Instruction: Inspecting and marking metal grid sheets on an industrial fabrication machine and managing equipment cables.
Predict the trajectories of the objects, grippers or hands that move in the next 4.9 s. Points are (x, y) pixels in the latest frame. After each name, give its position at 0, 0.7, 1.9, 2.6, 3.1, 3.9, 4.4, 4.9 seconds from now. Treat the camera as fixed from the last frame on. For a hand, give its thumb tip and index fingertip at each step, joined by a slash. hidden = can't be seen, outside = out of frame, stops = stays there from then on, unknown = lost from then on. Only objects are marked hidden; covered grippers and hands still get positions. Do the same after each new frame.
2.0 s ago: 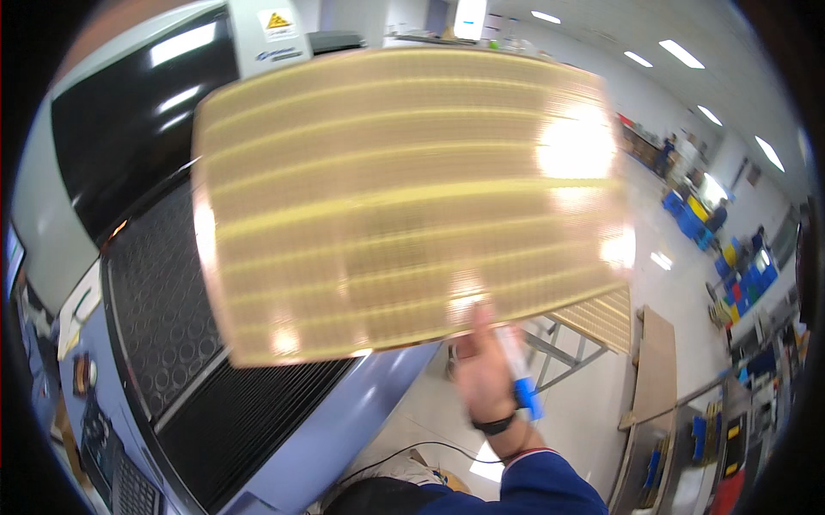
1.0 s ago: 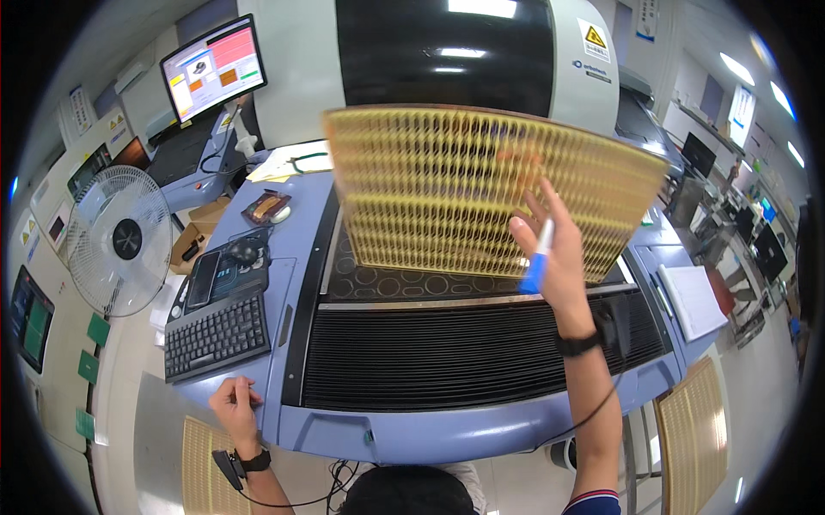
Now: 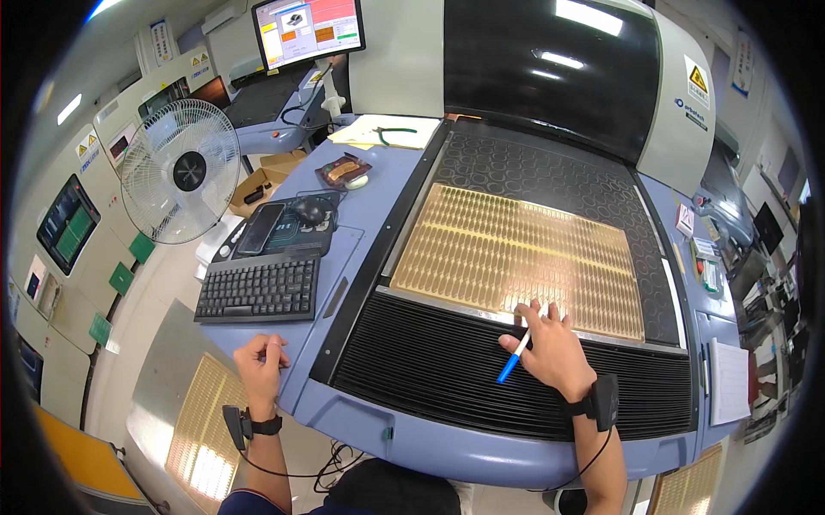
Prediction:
gold metal grid sheet: (522, 257) (523, 260) (529, 234) stops
white pen with blue cap: (518, 349) (515, 342) (492, 329) (490, 377) (492, 375) (476, 352) stops
left hand: (275, 337)/(282, 345) (405, 310)/(398, 284) (455, 325)/(460, 314) (466, 369)/(467, 369) (467, 374)/(463, 373) unknown
right hand: (504, 338)/(526, 307) (497, 340)/(520, 305) (486, 313)/(501, 284) (480, 351)/(476, 336) (481, 347)/(476, 337) (477, 336)/(478, 319) stops

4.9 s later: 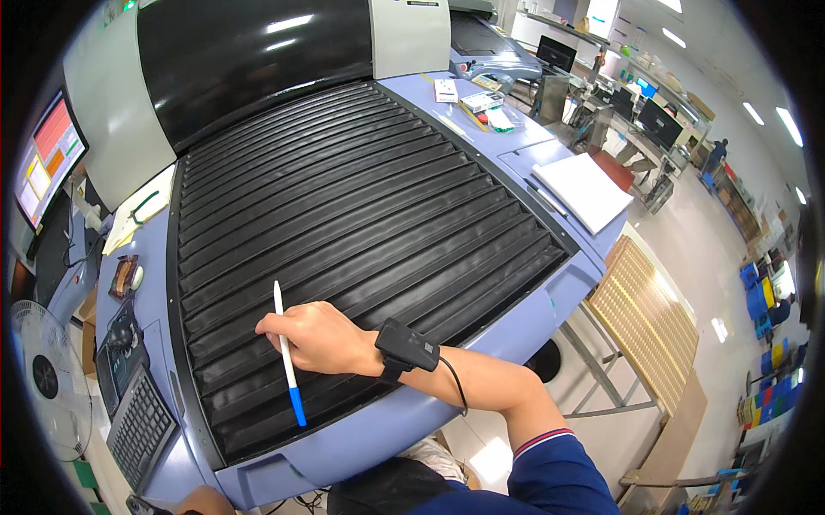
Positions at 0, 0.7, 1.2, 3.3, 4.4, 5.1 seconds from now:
gold metal grid sheet: (247, 226) (247, 226) (247, 226) (247, 226) (246, 250) (253, 248)
white pen with blue cap: (287, 354) (290, 336) (293, 322) (296, 352) (345, 265) (400, 223)
small cream-colored plastic device: hidden (248, 391) (265, 427) hidden hidden hidden

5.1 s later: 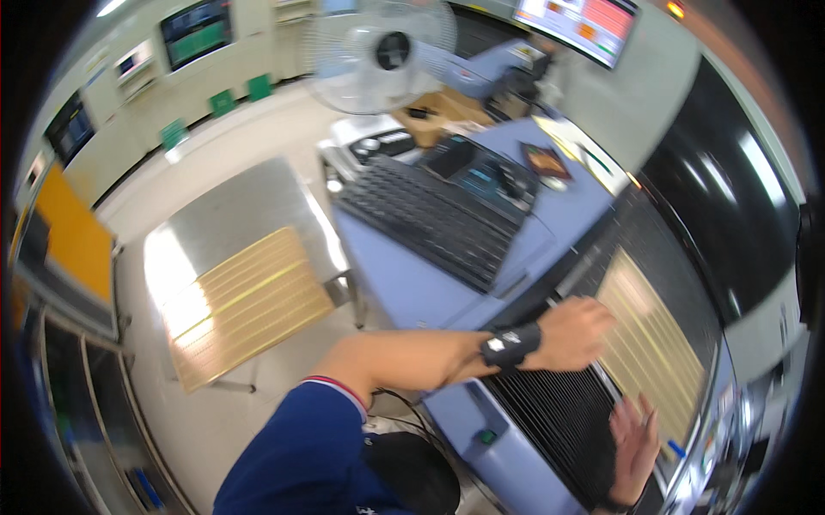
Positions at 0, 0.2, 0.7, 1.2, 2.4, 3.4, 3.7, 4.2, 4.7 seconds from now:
gold metal grid sheet: (648, 341) (644, 339) (648, 347) (652, 351) (699, 286) hidden hidden hidden hidden
white pen with blue cap: (670, 442) (633, 421) (621, 437) (616, 431) (607, 443) stops
left hand: (598, 352)/(610, 325) (575, 365)/(585, 330) (566, 353)/(567, 313) (520, 294)/(515, 249) (578, 418)/(585, 411) (583, 422)/(578, 415) (582, 422)/(575, 415) (583, 423)/(578, 414) (589, 421)/(586, 416)
right hand: (655, 408)/(644, 393) (639, 407)/(651, 395) (619, 424)/(633, 410) (616, 418)/(630, 409) (605, 413)/(614, 393) (604, 411)/(607, 401) stops

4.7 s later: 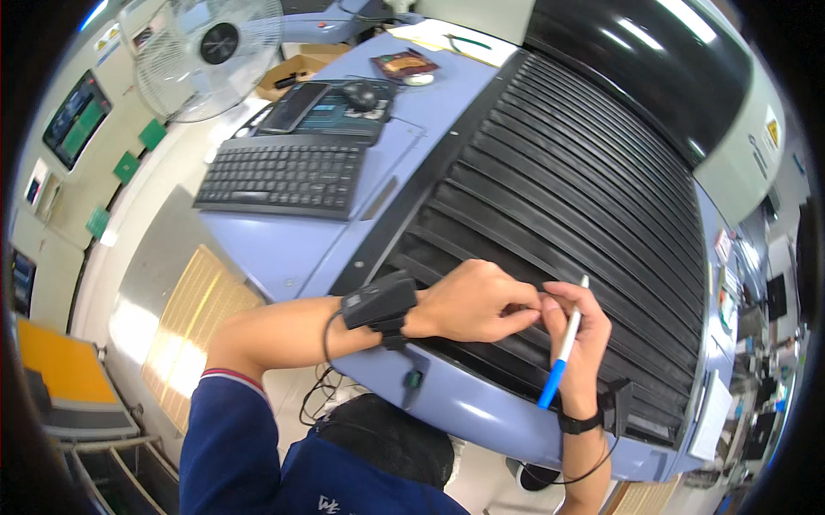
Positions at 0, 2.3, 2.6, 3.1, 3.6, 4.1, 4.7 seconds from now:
gold metal grid sheet: (616, 112) (616, 112) (616, 112) (616, 112) (616, 112) (616, 112) (605, 204)
white pen with blue cap: (565, 344) (590, 331) (593, 327) (595, 321) (589, 328) (631, 308) (590, 281)
left hand: (530, 316)/(525, 311) (539, 342)/(532, 334) (543, 338)/(537, 331) (549, 325)/(543, 318) (545, 304)/(541, 293) (487, 208)/(476, 184) (467, 182)/(459, 158)
right hand: (544, 301)/(544, 286) (565, 279)/(563, 271) (569, 281)/(567, 271) (575, 280)/(573, 268) (571, 280)/(569, 272) (623, 267)/(623, 257) (578, 271)/(605, 247)

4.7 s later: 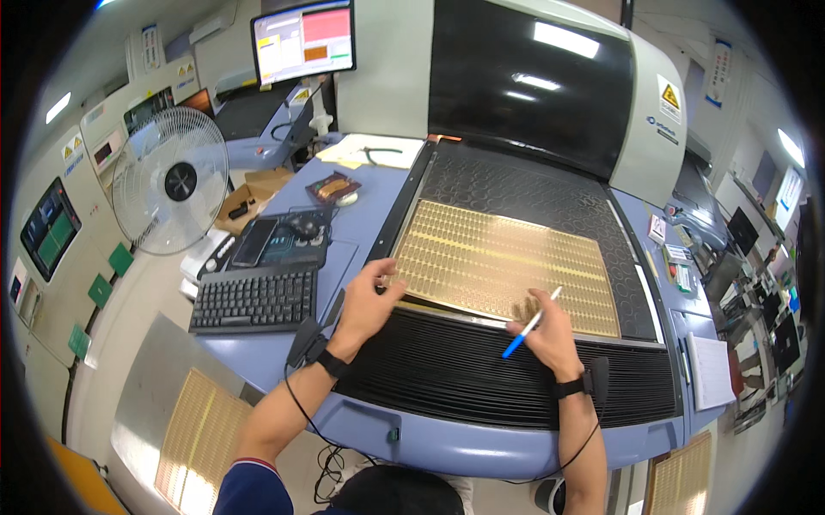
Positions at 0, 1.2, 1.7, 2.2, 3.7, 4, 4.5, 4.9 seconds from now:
gold metal grid sheet: (505, 264) (412, 367) (414, 368) (404, 366) (197, 447) hidden hidden hidden
gold metal grid sheet: (679, 476) (679, 476) (679, 476) (679, 476) (679, 476) (679, 476) (697, 476) (728, 474)
white pen with blue cap: (530, 324) (588, 441) (592, 438) (610, 433) hidden outside outside hidden
left hand: (404, 283)/(395, 265) (274, 405)/(257, 372) (273, 402)/(252, 372) (266, 409)/(252, 373) (220, 496)/(228, 495) (202, 448)/(201, 444) unknown
right hand: (516, 320)/(534, 293) (554, 423)/(551, 423) (554, 433)/(547, 437) (583, 422)/(572, 428) (662, 496)/(659, 485) outside outside unknown

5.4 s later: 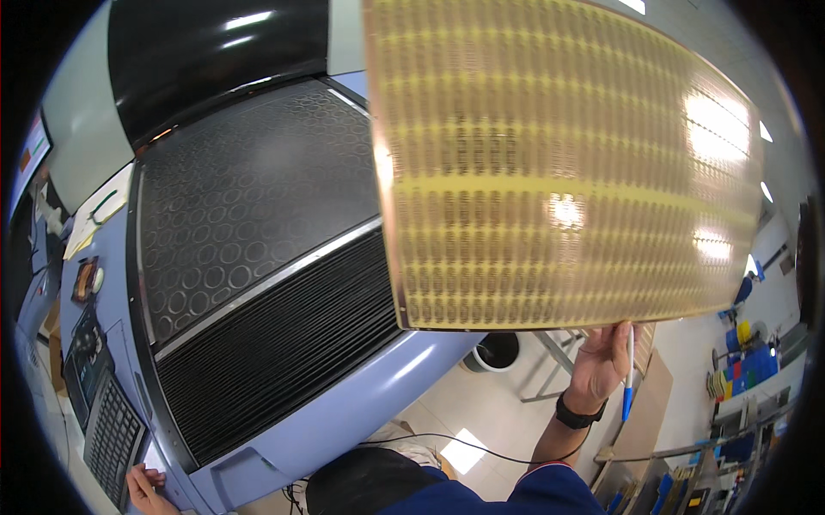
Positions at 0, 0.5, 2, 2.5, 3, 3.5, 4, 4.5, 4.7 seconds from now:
gold metal grid sheet: (561, 174) (455, 153) (157, 279) (115, 322) (115, 322) (115, 322) hidden hidden hidden
white pen with blue cap: (629, 373) (427, 387) (286, 306) (173, 430) (156, 444) (161, 450) stops
left hand: (134, 469)/(147, 470) (129, 476)/(139, 472) (139, 477)/(144, 474) (136, 465)/(122, 463) (157, 471)/(144, 469) outside outside (223, 511)/(219, 513) (216, 513)/(205, 512)
right hand: (624, 329)/(634, 303) (374, 337)/(360, 310) (262, 311)/(262, 282) (172, 412)/(152, 400) (199, 414)/(170, 400) (366, 502)/(354, 502) outside outside outside

